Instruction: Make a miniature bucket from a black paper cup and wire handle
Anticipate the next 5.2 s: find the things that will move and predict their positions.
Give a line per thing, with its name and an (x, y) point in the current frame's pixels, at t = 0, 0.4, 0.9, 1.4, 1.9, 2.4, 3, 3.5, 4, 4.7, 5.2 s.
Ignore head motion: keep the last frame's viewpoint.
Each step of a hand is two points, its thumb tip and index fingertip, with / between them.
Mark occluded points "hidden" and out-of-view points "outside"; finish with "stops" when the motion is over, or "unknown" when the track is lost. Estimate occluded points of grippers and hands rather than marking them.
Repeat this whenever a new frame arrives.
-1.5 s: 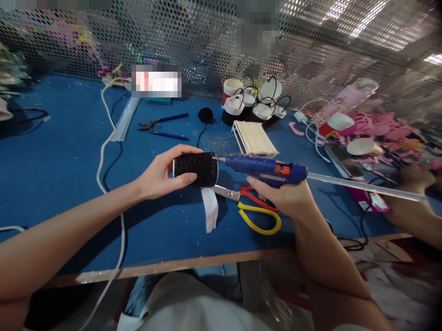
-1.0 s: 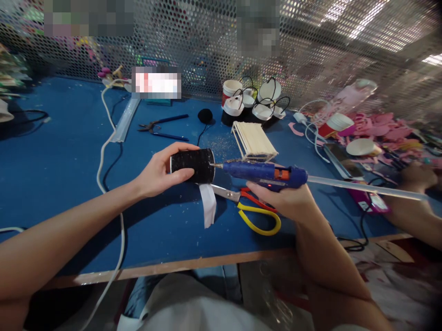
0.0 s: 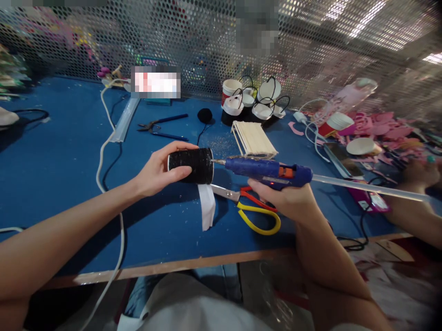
black paper cup: (191, 165) (193, 168) (189, 162) (191, 162) (192, 159) (192, 161) (193, 163) (199, 171) (203, 172) (196, 187) (194, 192)
white ribbon strip: (207, 206) (208, 208) (206, 205) (210, 201) (215, 195) (213, 202) (211, 205) (200, 203) (181, 196) (192, 170) (194, 171)
blue hot glue gun: (266, 171) (265, 173) (259, 178) (268, 151) (250, 153) (269, 134) (259, 136) (260, 139) stops
left hand: (193, 170)/(196, 151) (195, 170)/(198, 153) (188, 157)/(194, 148) (190, 160)/(194, 147) (190, 160)/(193, 145) (189, 161)/(194, 145) (189, 157)/(196, 148) (196, 164)/(201, 150) (207, 183)/(207, 183) (206, 171)/(205, 177) (207, 176)/(197, 181)

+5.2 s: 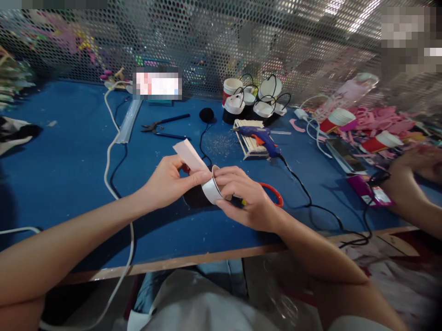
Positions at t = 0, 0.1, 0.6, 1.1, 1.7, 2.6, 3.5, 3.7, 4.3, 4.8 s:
black paper cup: (201, 189) (201, 191) (200, 195) (197, 189) (200, 180) (202, 186) (203, 189) (204, 189) (205, 179) (201, 186)
white ribbon strip: (200, 169) (202, 169) (206, 180) (206, 175) (207, 169) (210, 172) (210, 176) (211, 176) (206, 172) (207, 177)
left hand: (212, 174)/(203, 179) (212, 175)/(204, 176) (211, 177)/(216, 184) (210, 172)/(216, 181) (214, 184)/(211, 172) (212, 173)/(209, 176) (208, 164)/(217, 177) (212, 168)/(220, 174) (209, 174)/(202, 161) (207, 168)/(197, 170)
right hand: (219, 201)/(225, 206) (219, 202)/(225, 207) (219, 207)/(228, 212) (216, 198)/(218, 199) (216, 192)/(220, 198) (216, 193)/(219, 196) (220, 191)/(229, 199) (220, 189)/(224, 198) (217, 188)/(219, 193) (218, 191)/(219, 196)

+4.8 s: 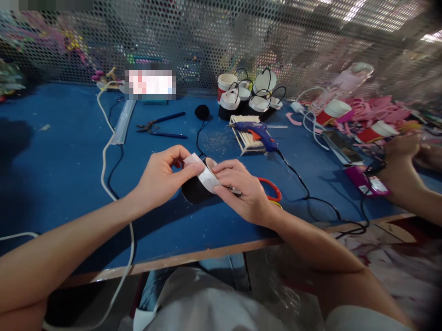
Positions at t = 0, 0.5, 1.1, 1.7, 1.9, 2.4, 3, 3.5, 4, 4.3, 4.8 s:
black paper cup: (198, 183) (198, 191) (198, 184) (200, 185) (201, 183) (198, 172) (199, 176) (199, 177) (199, 176) (200, 178) (201, 183)
white ribbon strip: (203, 174) (207, 183) (206, 176) (207, 174) (207, 174) (203, 168) (203, 172) (208, 174) (209, 171) (209, 172) (209, 177)
left hand: (203, 165)/(193, 168) (208, 173)/(209, 165) (209, 175)/(211, 170) (212, 174)/(208, 176) (213, 177)/(208, 174) (212, 186)/(207, 159) (213, 182)/(210, 166) (209, 178)/(209, 158) (209, 177)/(201, 171) (206, 174)/(201, 176) (209, 178)/(207, 162)
right hand: (215, 188)/(216, 193) (215, 198)/(217, 201) (216, 189)/(215, 193) (214, 186)/(218, 193) (215, 185)/(216, 192) (213, 188)/(212, 190) (213, 189)/(214, 193) (216, 184)/(219, 190) (215, 184)/(217, 187) (214, 185)/(218, 189) (215, 191)/(218, 195)

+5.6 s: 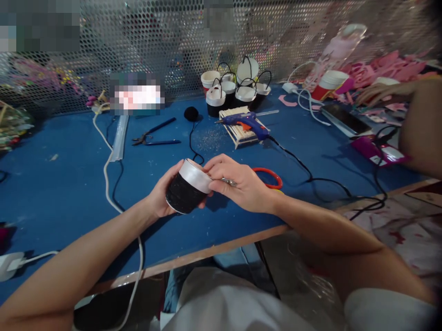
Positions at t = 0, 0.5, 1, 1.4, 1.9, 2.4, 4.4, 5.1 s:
black paper cup: (187, 188) (187, 187) (191, 181) (187, 165) (183, 160) (182, 162) (176, 156) (180, 162)
white ribbon strip: (195, 177) (196, 177) (199, 172) (198, 158) (193, 152) (192, 152) (188, 146) (192, 151)
blue hot glue gun: (250, 122) (250, 122) (250, 122) (250, 122) (247, 121) (249, 110) hidden (253, 157)
left hand: (185, 160)/(207, 177) (186, 159)/(206, 176) (198, 178)/(201, 162) (195, 180)/(190, 146) (186, 171)/(185, 143) (187, 172)/(186, 144) (182, 170)/(184, 140) (186, 174)/(187, 145)
right hand: (210, 184)/(212, 192) (207, 187)/(212, 191) (208, 182)/(210, 181) (215, 169)/(209, 162) (257, 119)/(256, 117) (255, 124)/(259, 114) unknown

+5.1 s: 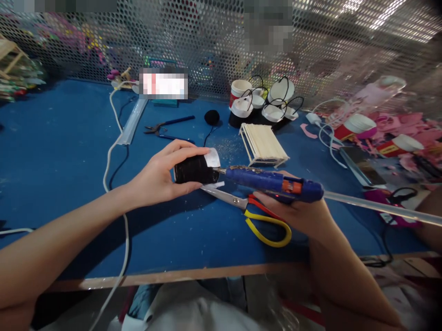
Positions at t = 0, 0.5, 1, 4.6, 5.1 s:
white ribbon strip: (213, 160) (213, 162) (213, 159) (218, 195) (219, 195)
blue hot glue gun: (274, 184) (270, 185) (274, 184) hidden (288, 192)
right hand: (256, 193)/(256, 193) (263, 194)/(252, 197) (266, 192)/(252, 198) unknown

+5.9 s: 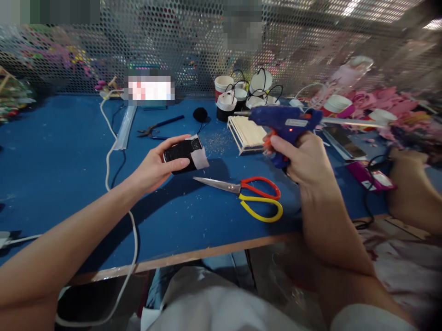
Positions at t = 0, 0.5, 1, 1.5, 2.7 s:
black paper cup: (184, 155) (186, 159) (191, 165) (195, 169) (193, 182)
white ribbon strip: (200, 159) (204, 161) (205, 160) (205, 171) (202, 181)
blue hot glue gun: (287, 124) (257, 125) (260, 132) stops
left hand: (191, 161)/(192, 138) (192, 164)/(194, 141) (195, 165)/(198, 147) (204, 182)/(197, 168) (204, 182)/(209, 165)
right hand: (269, 139)/(268, 141) (253, 130)/(264, 139) (213, 170)/(211, 160) (211, 181)/(214, 183) (210, 200)/(215, 202)

